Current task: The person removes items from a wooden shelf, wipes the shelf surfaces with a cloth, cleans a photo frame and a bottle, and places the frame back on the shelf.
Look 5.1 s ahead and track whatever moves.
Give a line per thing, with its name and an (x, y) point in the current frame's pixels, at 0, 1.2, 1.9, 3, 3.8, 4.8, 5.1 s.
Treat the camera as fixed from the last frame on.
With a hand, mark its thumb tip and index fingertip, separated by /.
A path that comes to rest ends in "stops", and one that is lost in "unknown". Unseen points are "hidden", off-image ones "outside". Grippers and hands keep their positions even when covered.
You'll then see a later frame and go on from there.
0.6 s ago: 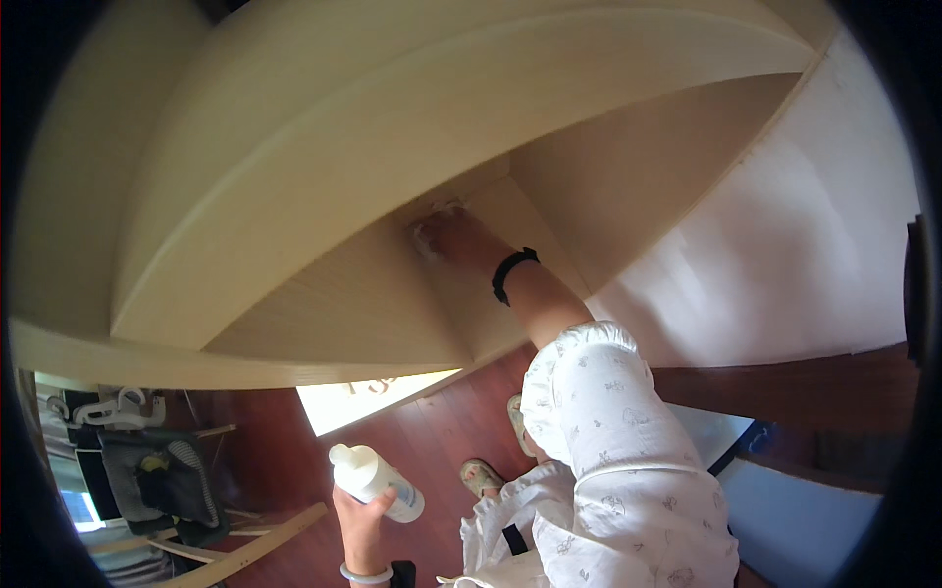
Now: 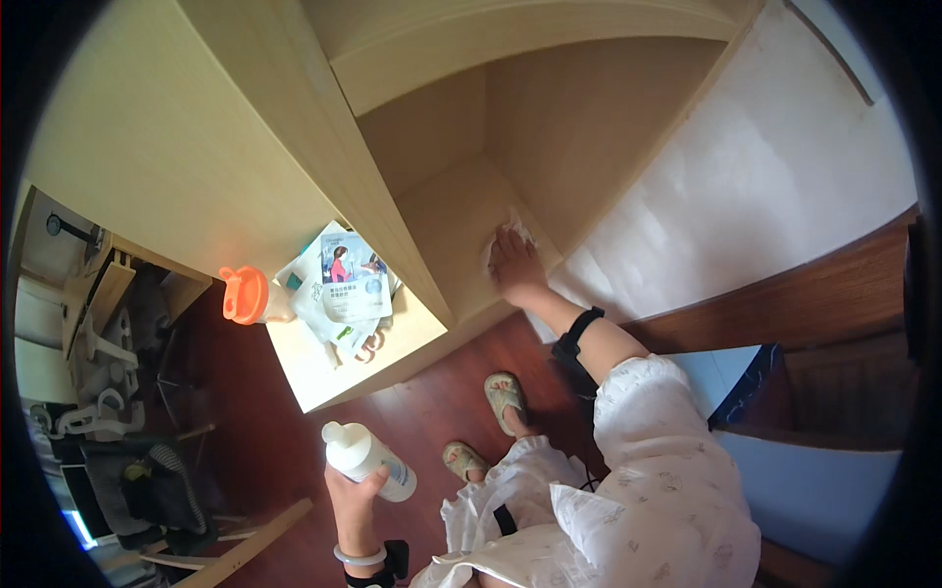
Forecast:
white plastic bottle: (369, 462) (385, 434) (414, 434) (397, 432) (397, 430) (356, 440) (362, 433)
white wiping cloth: (506, 241) (467, 281) (459, 259) (501, 207) (522, 200) hidden hidden
left hand: (385, 466)/(362, 438) (401, 441)/(378, 404) (434, 441)/(411, 402) (417, 439)/(394, 401) (417, 435)/(392, 398) (373, 440)/(349, 408) (375, 435)/(349, 404)
right hand: (495, 258)/(497, 234) (469, 310)/(454, 288) (451, 289)/(442, 272) (468, 233)/(468, 207) (502, 230)/(502, 205) (434, 175)/(433, 169) (371, 196)/(364, 193)

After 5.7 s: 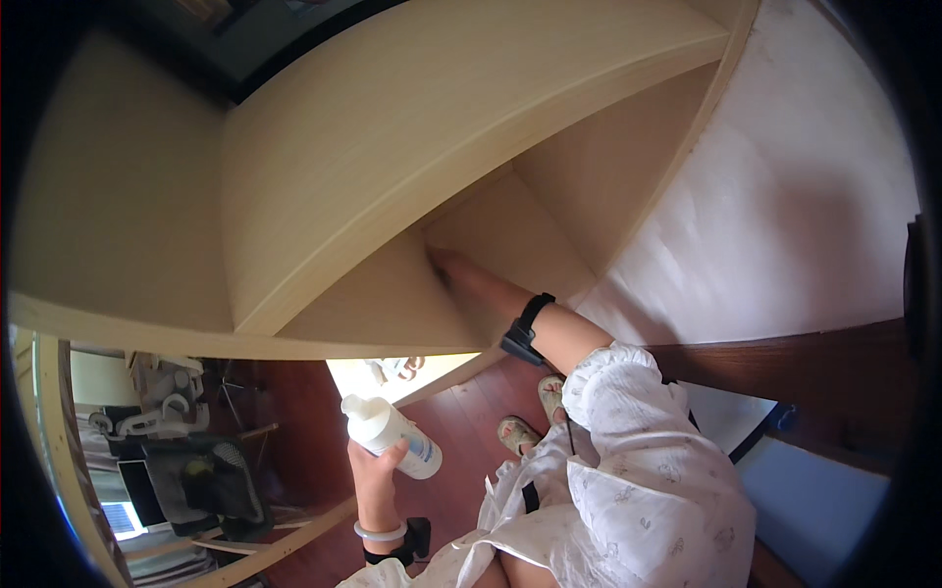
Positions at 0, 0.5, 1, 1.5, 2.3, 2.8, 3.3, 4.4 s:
white plastic bottle: (393, 437) (385, 440) (385, 437) (392, 438) (383, 434) (388, 430) (388, 429) (371, 442)
white wiping cloth: hidden hidden hidden (376, 231) (326, 281) (472, 321) (466, 331) (478, 329)
left hand: (403, 438)/(386, 408) (395, 443)/(377, 409) (398, 441)/(377, 402) (404, 443)/(386, 403) (395, 440)/(373, 396) (399, 436)/(384, 396) (402, 435)/(387, 395) (384, 449)/(367, 406)
right hand: (424, 243)/(405, 249) (393, 230)/(377, 219) (335, 253)/(316, 222) (396, 254)/(372, 241) (358, 316)/(324, 260) (479, 331)/(468, 314) (466, 364)/(462, 334) (466, 337)/(483, 328)

